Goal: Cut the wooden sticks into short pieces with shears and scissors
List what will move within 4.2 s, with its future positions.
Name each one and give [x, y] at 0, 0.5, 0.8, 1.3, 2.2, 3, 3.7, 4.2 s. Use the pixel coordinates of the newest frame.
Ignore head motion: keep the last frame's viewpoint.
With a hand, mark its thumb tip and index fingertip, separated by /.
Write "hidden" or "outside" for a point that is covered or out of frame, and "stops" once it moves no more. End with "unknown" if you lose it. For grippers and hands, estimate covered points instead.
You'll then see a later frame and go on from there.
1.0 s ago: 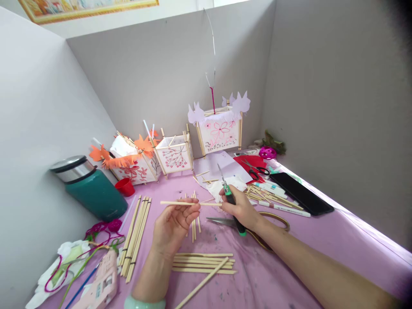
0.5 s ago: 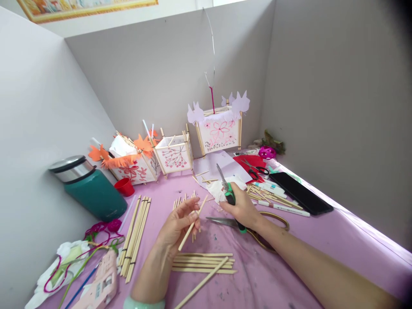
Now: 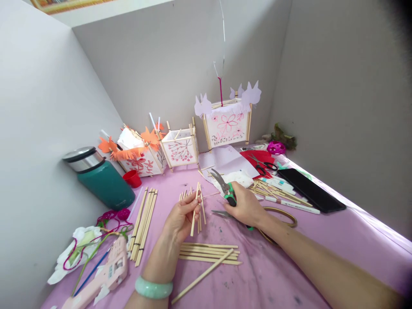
short wooden stick: [195, 209] [202, 216] [202, 217] [201, 218] [199, 215] [199, 215] [196, 209] [192, 206]
green-handled shears: [230, 194] [225, 197] [225, 199] [224, 200] [224, 198] [224, 198] [230, 191] [253, 152]
left hand: [201, 202]/[201, 193] [208, 205]/[208, 192] [209, 206]/[207, 191] [209, 208]/[209, 193] [207, 204]/[205, 190] [209, 203]/[206, 190] [203, 201]/[200, 189] [199, 199]/[195, 188]
right hand: [226, 202]/[231, 196] [224, 206]/[227, 199] [223, 208]/[226, 200] [222, 209]/[225, 201] [222, 208]/[225, 198] [223, 208]/[225, 198] [226, 200]/[232, 191] [248, 156]/[254, 152]

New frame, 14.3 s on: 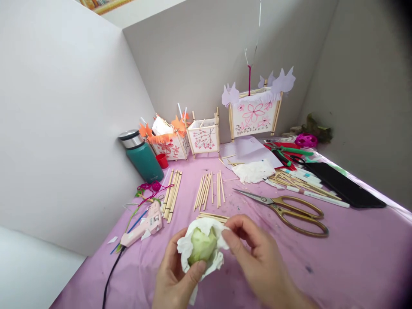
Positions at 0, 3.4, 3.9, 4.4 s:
green fruit wrapped in white tissue: [203, 245] [116, 221] [109, 223] [118, 214]
left hand: [203, 257]/[191, 230] [112, 241]/[113, 219] [109, 241]/[109, 226] [157, 209]/[159, 219]

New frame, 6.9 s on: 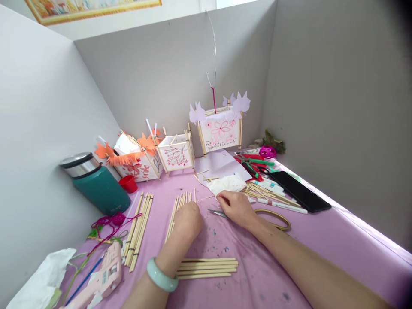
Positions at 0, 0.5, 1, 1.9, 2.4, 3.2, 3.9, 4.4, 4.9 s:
long wooden stick: [211, 226] [212, 212] [206, 224] [186, 224] [186, 224] [191, 225] [189, 227] [190, 226] [189, 230]
large gold-handled scissors: [257, 218] [257, 218] [257, 218] [249, 219] [225, 191] [224, 211] stops
left hand: [195, 212]/[195, 210] [207, 216]/[206, 224] [215, 210]/[211, 213] [195, 201]/[197, 196] [193, 201]/[196, 192] [197, 202]/[199, 206] [197, 202]/[199, 199] stops
right hand: [220, 197]/[217, 202] [216, 188]/[213, 198] [209, 201]/[216, 210] [267, 236]/[252, 221] [221, 198]/[217, 187] [228, 213]/[218, 198] [227, 212]/[220, 202] [227, 211]/[219, 199] [227, 210]/[221, 205]

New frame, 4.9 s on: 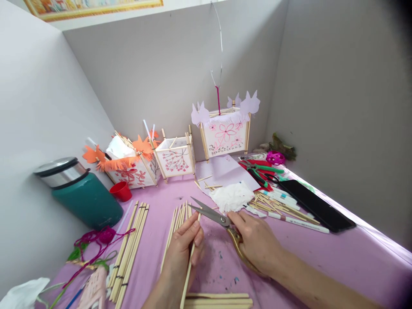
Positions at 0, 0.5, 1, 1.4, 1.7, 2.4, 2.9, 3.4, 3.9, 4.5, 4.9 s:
long wooden stick: [191, 260] [190, 255] [191, 255] [191, 256] [190, 256] [191, 254] [191, 253] [189, 255] [188, 256] [194, 236] [192, 236]
right hand: [234, 228]/[227, 220] [236, 228]/[227, 220] [239, 232]/[225, 215] [234, 228]/[226, 223] [237, 227]/[225, 212] [235, 226]/[225, 217] [236, 227]/[224, 212] [240, 228]/[226, 211] [236, 226]/[227, 218] [234, 226]/[224, 213] [234, 228]/[223, 215]

